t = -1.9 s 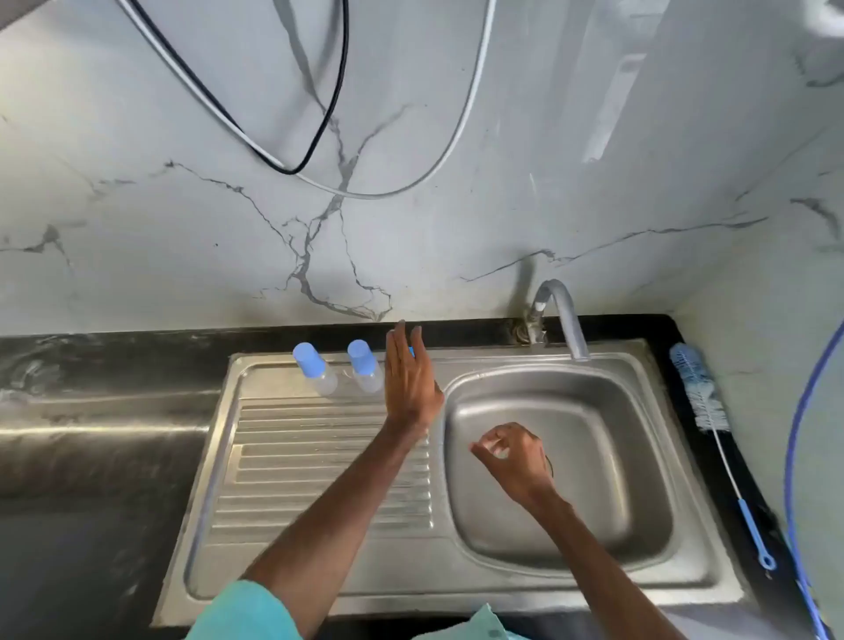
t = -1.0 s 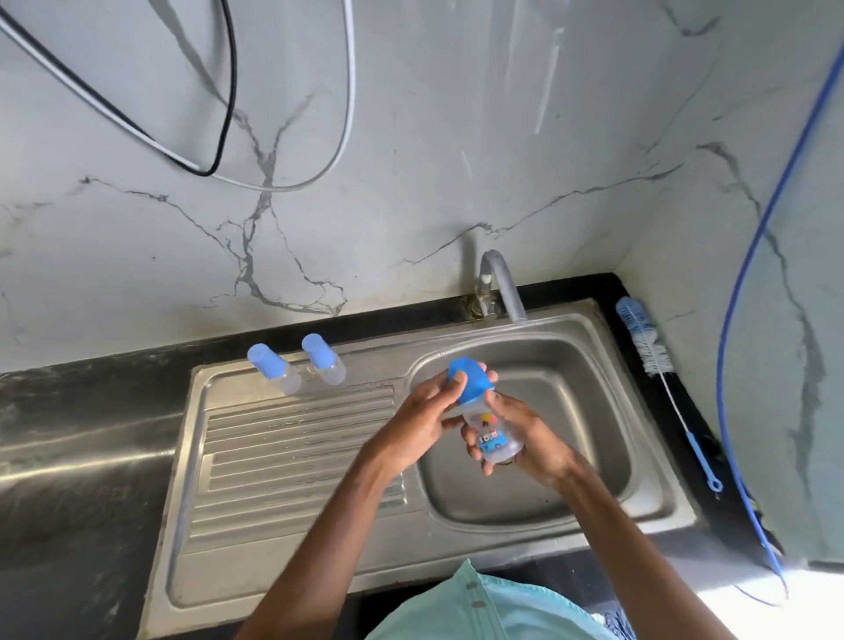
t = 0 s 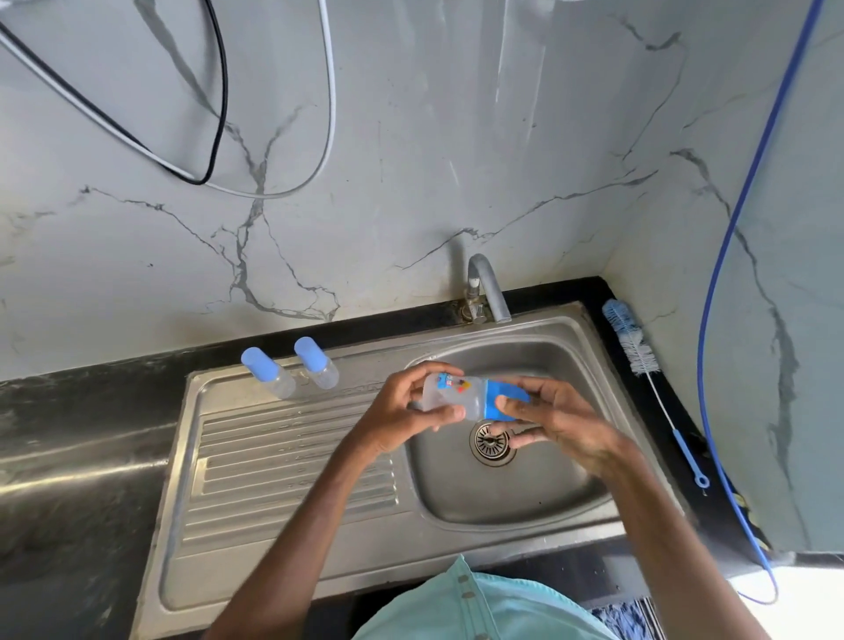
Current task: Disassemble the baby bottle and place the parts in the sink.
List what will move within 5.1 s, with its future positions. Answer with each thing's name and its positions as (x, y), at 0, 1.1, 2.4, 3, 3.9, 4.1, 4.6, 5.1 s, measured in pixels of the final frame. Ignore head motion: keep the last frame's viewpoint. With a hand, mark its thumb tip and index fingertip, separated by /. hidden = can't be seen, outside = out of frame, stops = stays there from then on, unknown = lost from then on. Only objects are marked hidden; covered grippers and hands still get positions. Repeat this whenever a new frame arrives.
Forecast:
left hand: (461, 414)/(458, 378) (449, 370)/(456, 395) (426, 368)/(439, 403) (427, 371)/(440, 406) (446, 376)/(452, 398) (449, 381)/(455, 398) (461, 416)/(457, 380) (456, 420)/(451, 381)
right hand: (501, 403)/(487, 387) (481, 420)/(476, 377) (482, 423)/(477, 380) (487, 424)/(482, 380) (480, 419)/(482, 381) (479, 413)/(479, 377) (494, 377)/(482, 382) (497, 384)/(484, 394)

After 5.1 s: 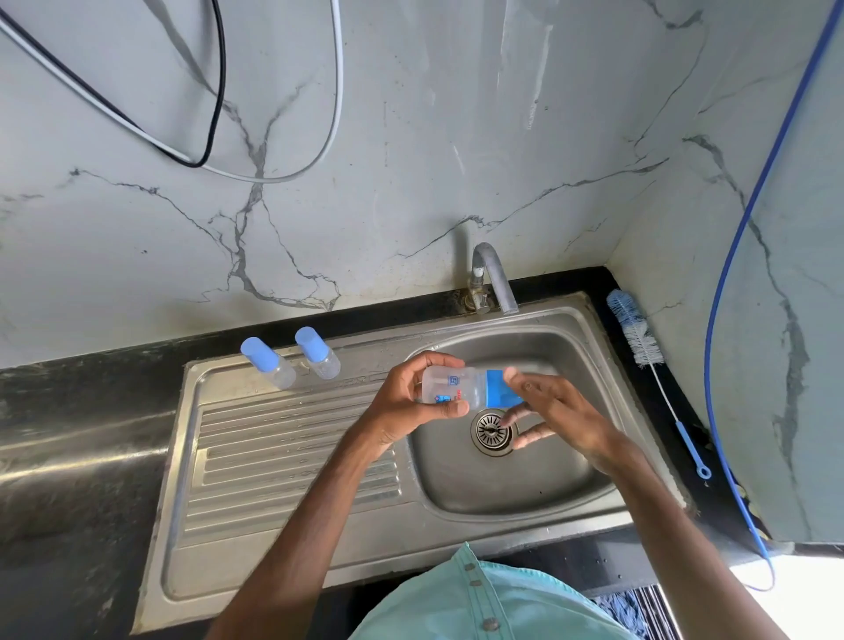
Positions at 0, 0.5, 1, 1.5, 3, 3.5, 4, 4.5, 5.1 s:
clear printed baby bottle: (452, 388) (452, 395) (453, 396) (453, 391) (438, 382) (448, 403) (450, 395) (445, 406) (447, 416)
dark blue dome cap: (508, 388) (511, 394) (510, 398) (513, 391) (508, 372) (517, 395) (488, 378) (458, 386) (459, 390)
bright blue screw ring: (492, 388) (491, 394) (491, 396) (491, 393) (455, 377) (454, 381) (453, 384) (448, 395) (449, 403)
clear silicone nipple: hidden hidden hidden hidden (473, 367) (458, 367) (455, 372) (450, 385) (449, 392)
left hand: (464, 413)/(458, 373) (468, 418)/(460, 379) (466, 420)/(458, 383) (469, 416)/(459, 379) (481, 395)/(453, 384) (467, 395)/(457, 384) (470, 387)/(455, 383) (466, 400)/(451, 392) (467, 408)/(451, 399)
right hand: (507, 376)/(492, 386) (495, 405)/(495, 385) (491, 383)/(492, 400) (490, 388)/(486, 387) (493, 396)/(489, 358) (507, 413)/(525, 399) (493, 395)/(491, 374) (461, 410)/(460, 386) (465, 415)/(465, 380)

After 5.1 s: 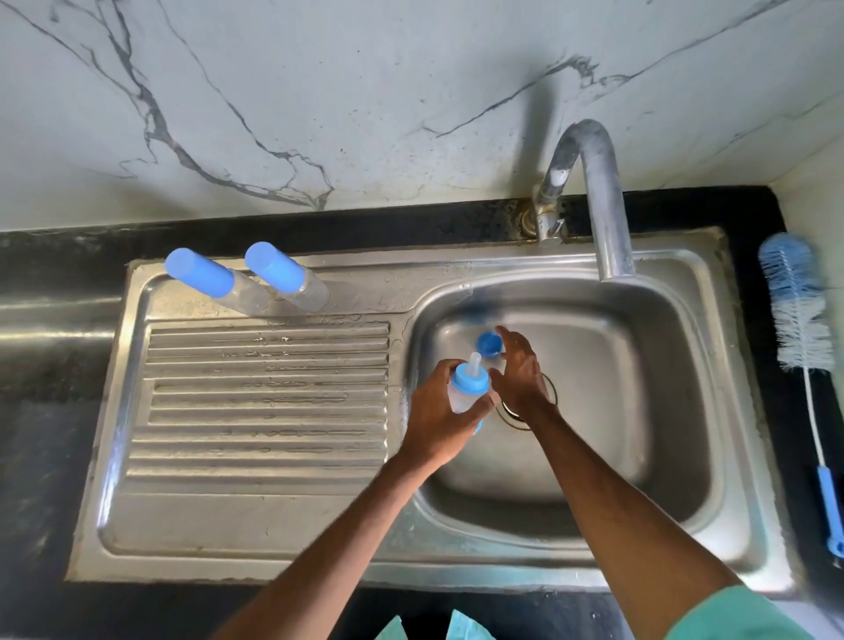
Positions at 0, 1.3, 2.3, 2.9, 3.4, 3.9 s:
clear printed baby bottle: (464, 399) (524, 503) (541, 473) (522, 465) (553, 487) (524, 460)
bright blue screw ring: (471, 380) hidden (507, 405) (451, 393) (482, 401) (428, 405)
clear silicone nipple: (473, 363) (469, 403) hidden hidden hidden (460, 389)
left hand: (495, 394)/(475, 374) (568, 401)/(551, 389) (504, 376)/(529, 380) (465, 367)/(470, 368) (515, 384)/(458, 423) (462, 373)/(464, 407)
right hand: (492, 374)/(499, 329) (477, 516)/(491, 482) (506, 476)/(521, 465) (494, 486)/(520, 429) (523, 502)/(538, 456) (507, 474)/(505, 446)

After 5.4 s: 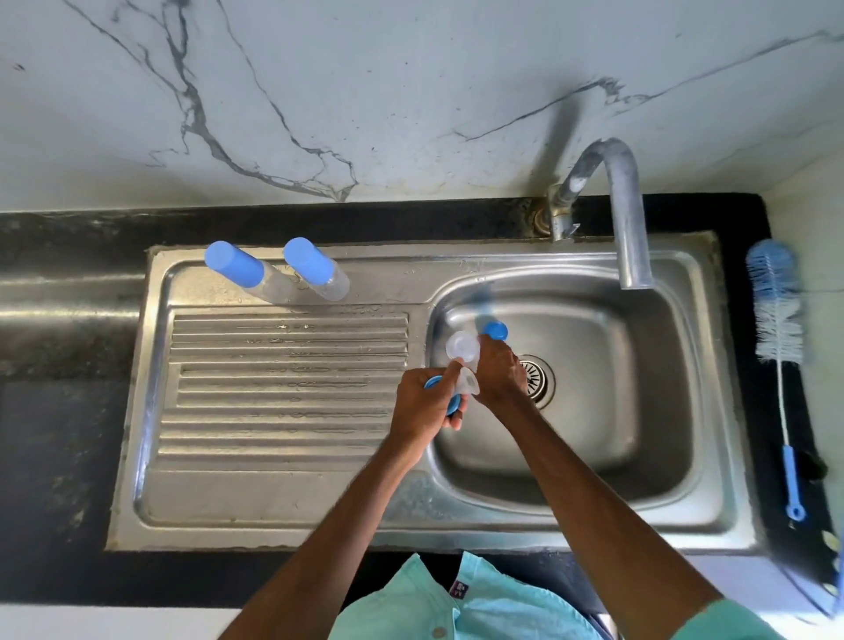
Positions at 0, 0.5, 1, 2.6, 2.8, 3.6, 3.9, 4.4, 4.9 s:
bright blue screw ring: (443, 395) (513, 416) (577, 414) (586, 388) stops
clear silicone nipple: (467, 383) (537, 407) (637, 435) hidden hidden hidden hidden (586, 442) (586, 442)
plain clear baby bottle: (331, 282) (331, 282) (331, 282) (331, 282) (331, 282) (331, 282) (354, 297) (397, 326) (506, 444)
light blue cylindrical cap: (305, 257) (305, 257) (305, 257) (305, 257) (305, 257) (305, 257) (314, 213) (386, 273) (560, 387)
light blue screw ring: (319, 271) (319, 271) (319, 271) (319, 271) (319, 271) (319, 271) (343, 279) (390, 295) (539, 412)
left hand: (462, 363)/(466, 401) (535, 375)/(535, 431) (602, 429)/(596, 413) (542, 416)/(559, 393) (546, 429)/(560, 413) (318, 316)/(298, 270) (338, 260)/(319, 206) (406, 294)/(390, 255) (519, 441)/(499, 386)
right hand: (466, 366)/(479, 345) (536, 415)/(541, 401) (644, 448)/(660, 432) (592, 436)/(599, 425) (596, 451)/(613, 429) (413, 401)/(412, 383) (428, 378)/(422, 366) (440, 382)/(448, 359) (523, 442)/(506, 416)

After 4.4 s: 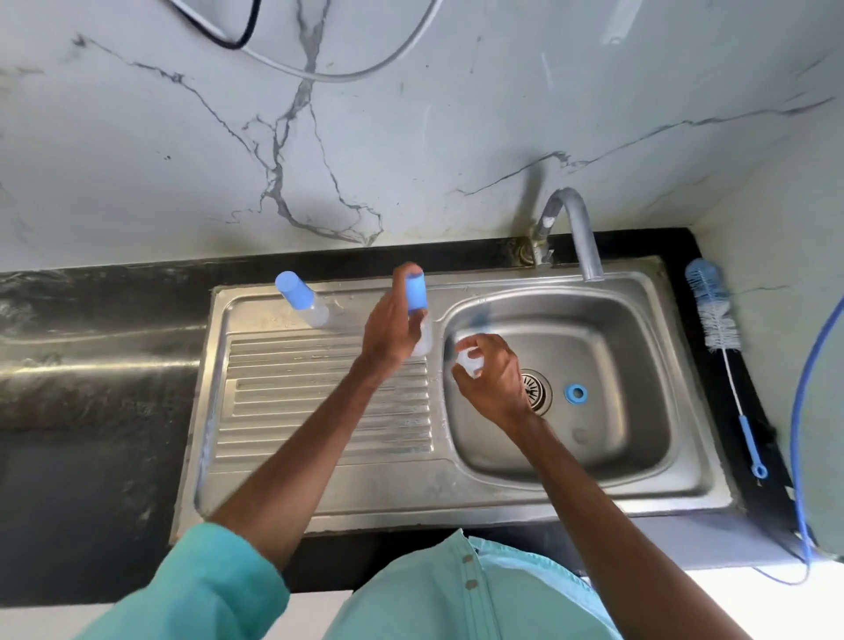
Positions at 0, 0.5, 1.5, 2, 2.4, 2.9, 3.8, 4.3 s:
plain clear baby bottle: (421, 333) (518, 416) (527, 418) (540, 435) (538, 427) (525, 432) (499, 386) (498, 393)
light blue cylindrical cap: (414, 288) (551, 353) (594, 407) (608, 404) (605, 402) (668, 381) (533, 350) (520, 348)
light blue screw ring: (417, 305) (537, 377) (560, 409) (572, 410) (568, 405) (542, 388) (500, 369) (495, 383)
clear silicone nipple: hidden hidden hidden hidden hidden (565, 377) (507, 354) (498, 367)
left hand: (431, 300)/(417, 274) (524, 387)/(506, 357) (548, 411)/(525, 398) (574, 416)/(567, 424) (582, 422)/(555, 398) (559, 395)/(551, 406) (520, 375)/(502, 360) (512, 388)/(496, 373)
right hand: (459, 368)/(464, 350) (527, 392)/(513, 379) (591, 406)/(574, 403) (606, 400)/(582, 401) (600, 403)/(583, 397) (676, 378)/(635, 377) (534, 365)/(537, 349) (522, 358)/(522, 340)

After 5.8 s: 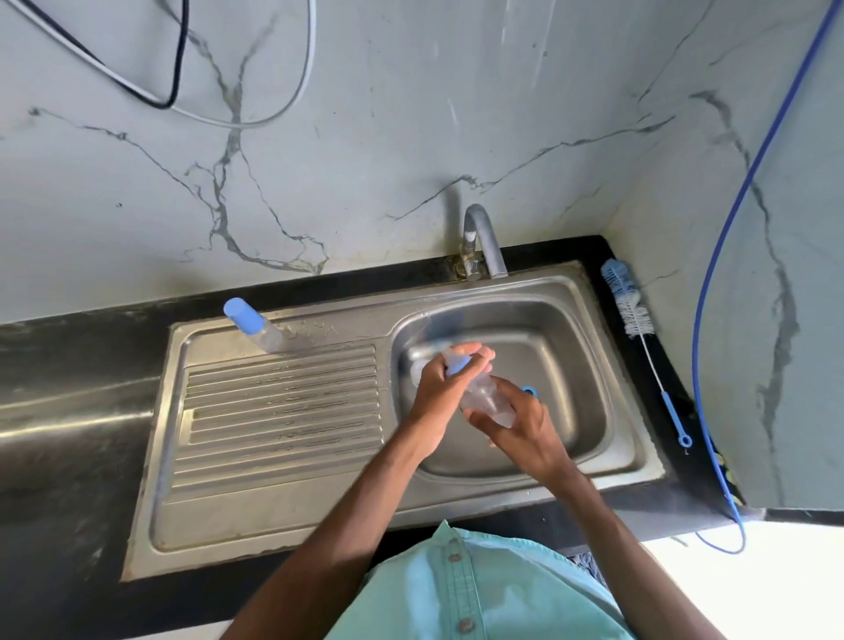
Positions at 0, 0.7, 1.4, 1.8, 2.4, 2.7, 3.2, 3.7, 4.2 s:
plain clear baby bottle: (488, 400) (484, 402) (432, 398) (422, 395) (425, 396) (425, 396) (425, 396) hidden hidden
light blue screw ring: (459, 366) (438, 367) (404, 392) (401, 393) (412, 393) (437, 400) (488, 425) (490, 410) (494, 400)
clear silicone nipple: hidden (422, 358) (389, 384) (385, 386) (397, 380) (415, 389) (450, 405) (494, 425) (509, 413)
left hand: (491, 351)/(484, 351) (439, 354)/(446, 361) (402, 376)/(410, 390) (399, 379)/(407, 390) (410, 372)/(420, 384) (437, 378)/(442, 391) (489, 393)/(500, 427) (491, 375)/(484, 428) (496, 406)/(500, 397)
right hand: (468, 413)/(474, 384) (467, 426)/(493, 387) (426, 408)/(442, 394) (413, 403)/(428, 389) (428, 409)/(445, 394) (474, 395)/(467, 387) (495, 421)/(490, 408) (505, 424)/(496, 414) (515, 422)/(515, 406)

